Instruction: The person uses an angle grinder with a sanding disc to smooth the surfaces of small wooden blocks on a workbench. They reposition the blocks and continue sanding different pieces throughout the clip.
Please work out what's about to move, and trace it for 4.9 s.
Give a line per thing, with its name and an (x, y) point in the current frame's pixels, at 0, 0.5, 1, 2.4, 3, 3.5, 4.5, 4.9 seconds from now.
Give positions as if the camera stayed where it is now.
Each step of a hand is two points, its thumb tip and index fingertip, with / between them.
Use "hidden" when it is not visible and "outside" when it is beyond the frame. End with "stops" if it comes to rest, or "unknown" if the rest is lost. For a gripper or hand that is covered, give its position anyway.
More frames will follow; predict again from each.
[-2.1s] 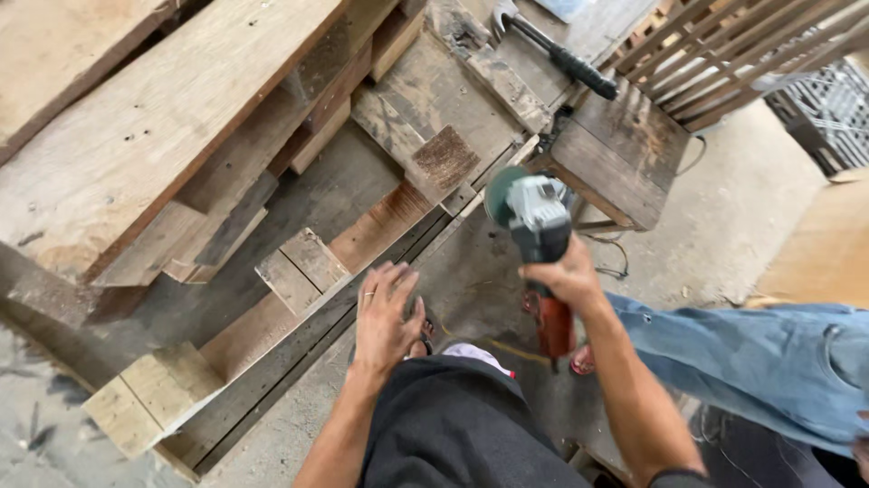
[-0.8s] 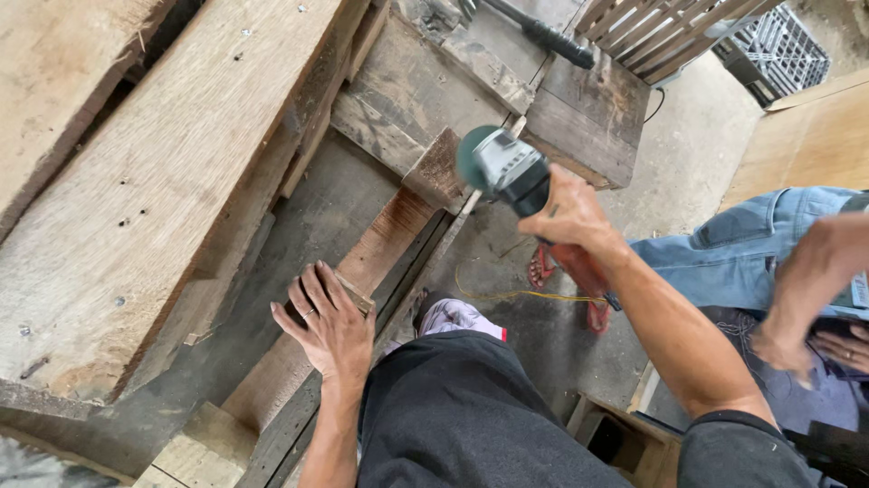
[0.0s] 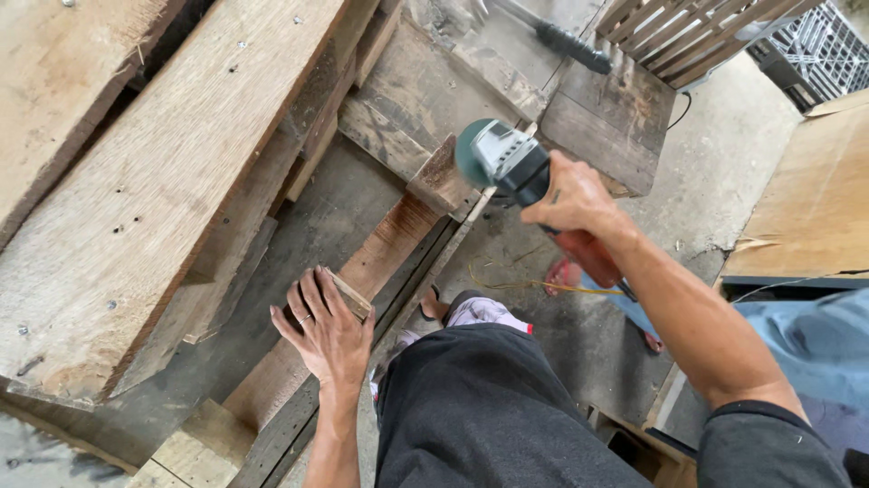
red and black angle grinder: (542, 201) (526, 203) (516, 199) (558, 197) (574, 231) (485, 276) (454, 321) (455, 352)
left hand: (373, 314)/(316, 270) (375, 313)/(319, 269) (375, 315)/(321, 268) (375, 318)/(320, 272) (377, 310)/(318, 265) (508, 377)/(475, 316) (524, 366)/(509, 333) (527, 414)/(517, 383)
right hand: (527, 215)/(551, 176) (516, 222)/(533, 176) (506, 218)/(524, 170) (548, 215)/(549, 173) (558, 244)/(563, 205) (476, 306)/(468, 271) (429, 348)/(442, 256) (434, 377)/(458, 282)

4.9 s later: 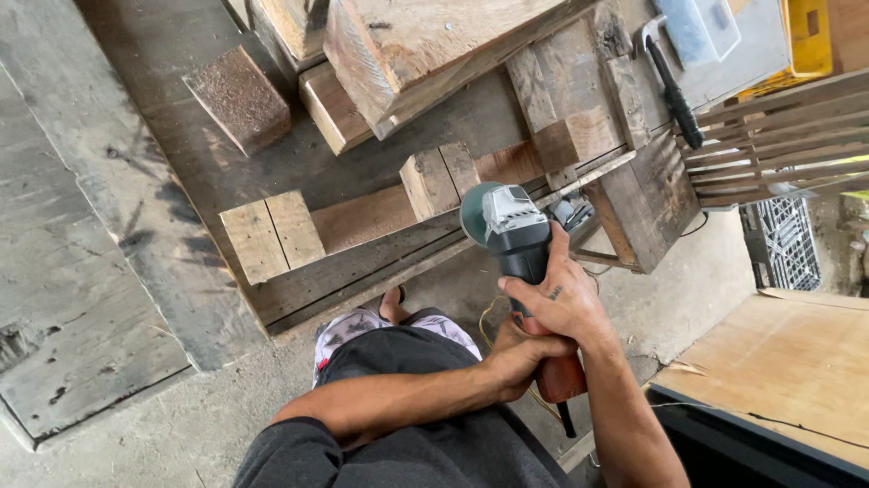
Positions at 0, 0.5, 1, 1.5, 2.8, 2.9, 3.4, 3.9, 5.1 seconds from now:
red and black angle grinder: (530, 274) (529, 267) (534, 256) (538, 251) (509, 209) (516, 226) (524, 230) (513, 265) (514, 257)
left hand: (570, 346)/(566, 322) (575, 328)/(569, 305) (581, 314)/(574, 293) (579, 315)/(573, 293) (547, 272)/(547, 257) (554, 292)/(551, 272) (559, 299)/(559, 279) (551, 339)/(555, 312) (547, 332)/(551, 299)
right hand: (508, 283)/(560, 220) (503, 265)/(557, 198) (504, 249)/(559, 183) (513, 249)/(566, 189) (487, 214)/(543, 157) (494, 232)/(550, 173) (500, 234)/(562, 176) (492, 273)/(554, 211) (493, 268)/(550, 203)

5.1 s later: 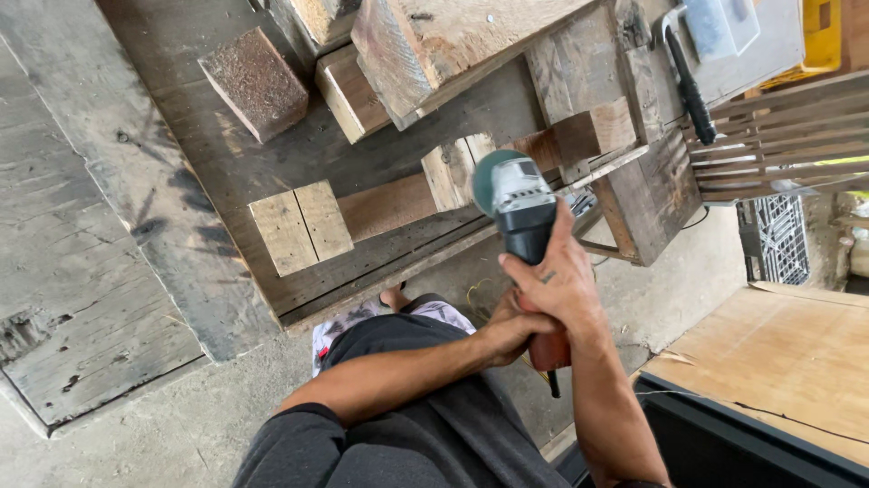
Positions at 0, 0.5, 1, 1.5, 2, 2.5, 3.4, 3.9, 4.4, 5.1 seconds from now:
red and black angle grinder: (528, 248) (536, 245) (526, 236) (506, 230) (513, 211) (514, 206) (510, 222) (487, 212) (547, 219) (533, 210)
left hand: (558, 323)/(562, 290) (552, 324)/(557, 288) (553, 310)/(555, 279) (545, 297)/(548, 265) (547, 279)/(549, 256) (544, 273)/(546, 248) (540, 291)/(544, 261) (523, 280)/(527, 250) (567, 280)/(568, 256) (574, 261)/(559, 240)
right hand: (507, 259)/(567, 195) (508, 258)/(570, 193) (502, 245)/(565, 181) (484, 238)/(544, 165) (488, 222)/(551, 153) (486, 213)/(548, 148) (487, 231)/(548, 165) (471, 227)/(523, 153) (530, 219)/(593, 168) (520, 217)/(555, 148)

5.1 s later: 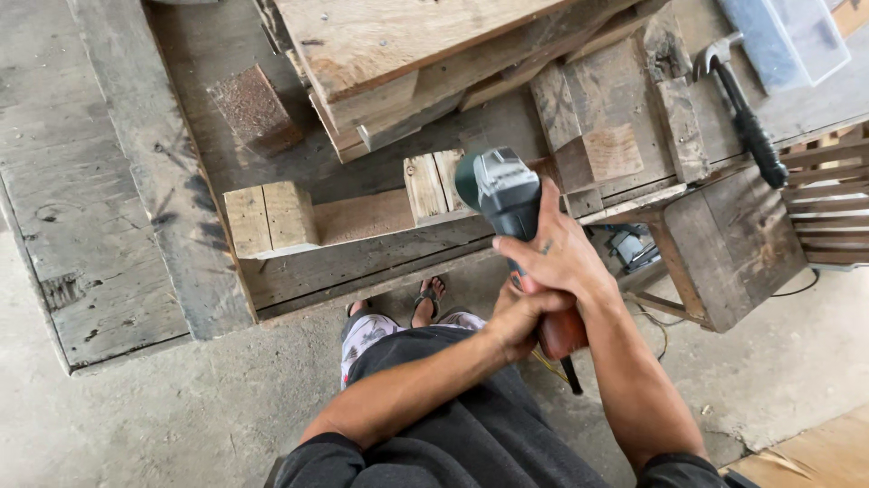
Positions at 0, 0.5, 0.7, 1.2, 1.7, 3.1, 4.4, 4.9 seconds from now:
red and black angle grinder: (523, 240) (536, 282) (514, 272) (452, 278) (365, 283) (393, 291) (398, 259) (390, 240)
left hand: (565, 300)/(556, 275) (572, 354)/(566, 327) (551, 346)/(547, 315) (502, 350)/(497, 308) (418, 359)/(426, 313) (428, 377)/(440, 340) (431, 330)/(443, 295) (426, 309)/(440, 282)
right hand: (502, 244)/(551, 178) (517, 293)/(567, 229) (495, 289)/(541, 218) (425, 297)/(468, 212) (338, 305)/(370, 216) (364, 309)/(421, 233) (365, 266)/(421, 187) (355, 248)/(413, 168)

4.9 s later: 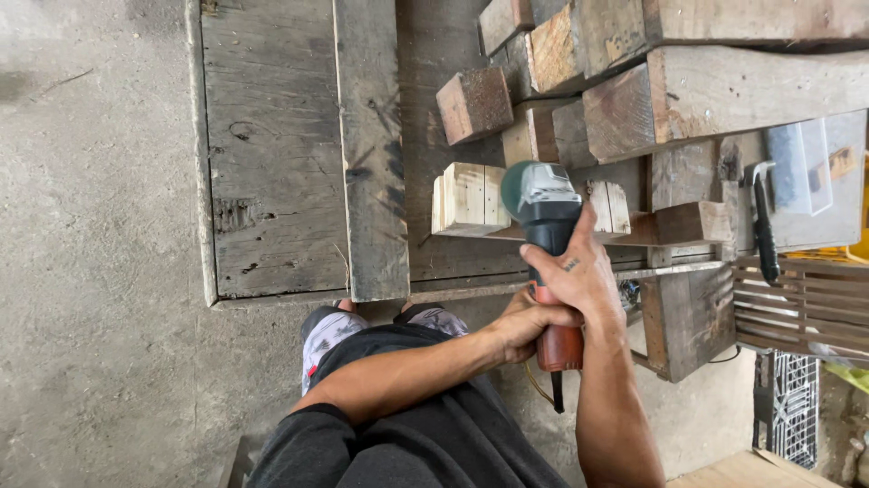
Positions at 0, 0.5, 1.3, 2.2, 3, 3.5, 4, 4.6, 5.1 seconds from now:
red and black angle grinder: (550, 251) (545, 237) (539, 248) (574, 273) (555, 301) (547, 300) (526, 290) (574, 338) (610, 373)
left hand: (575, 318)/(575, 297) (574, 303)/(574, 277) (567, 317)/(567, 291) (595, 345)/(594, 323) (595, 370)/(588, 345) (586, 372)/(584, 350) (566, 358)/(564, 329) (579, 423)/(580, 375) (570, 427)/(572, 372)
right hand: (526, 251)/(593, 199) (522, 238)/(579, 186) (515, 253)/(573, 199) (551, 272)/(621, 226) (531, 300)/(578, 239) (521, 300)/(572, 239) (502, 295)/(551, 227) (554, 341)/(616, 306) (602, 371)/(619, 360)

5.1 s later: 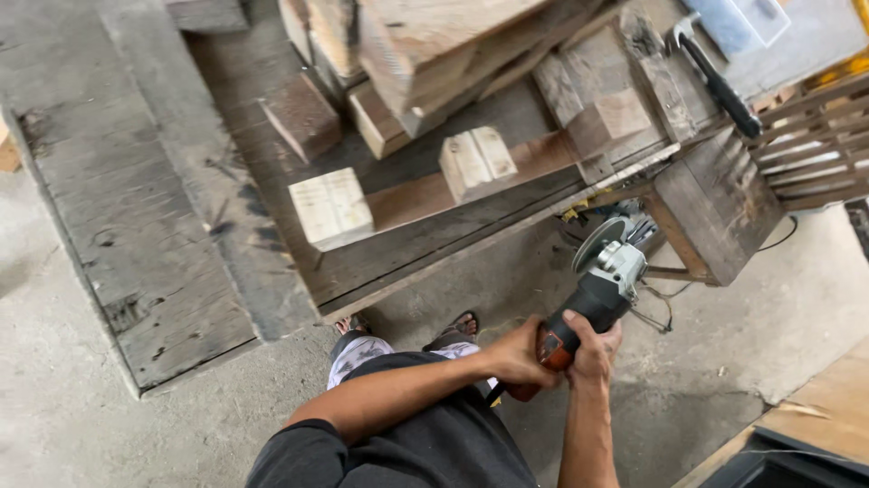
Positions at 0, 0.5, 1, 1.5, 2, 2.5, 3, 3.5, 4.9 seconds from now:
red and black angle grinder: (584, 312) (643, 318) (673, 309) (713, 287) (757, 221) (774, 183) (776, 152) (752, 139) (749, 73)
clear plastic box of nails: (737, 19) (737, 19) (737, 19) (737, 19) (737, 19) (737, 19) (737, 19) (737, 19) outside
left hand: (557, 384)/(550, 325) (604, 387)/(590, 370) (626, 366)/(619, 354) (659, 333)/(662, 327) (703, 259)/(709, 237) (746, 223)/(731, 200) (741, 220)/(726, 172) (745, 203)/(710, 186) (729, 23)/outside
right hand: (572, 312)/(592, 294) (642, 321)/(645, 302) (675, 306)/(679, 290) (723, 281)/(720, 268) (781, 214)/(752, 203) (788, 172)/(755, 166) (789, 148)/(756, 136) (743, 151)/(729, 151) (740, 83)/(754, 82)

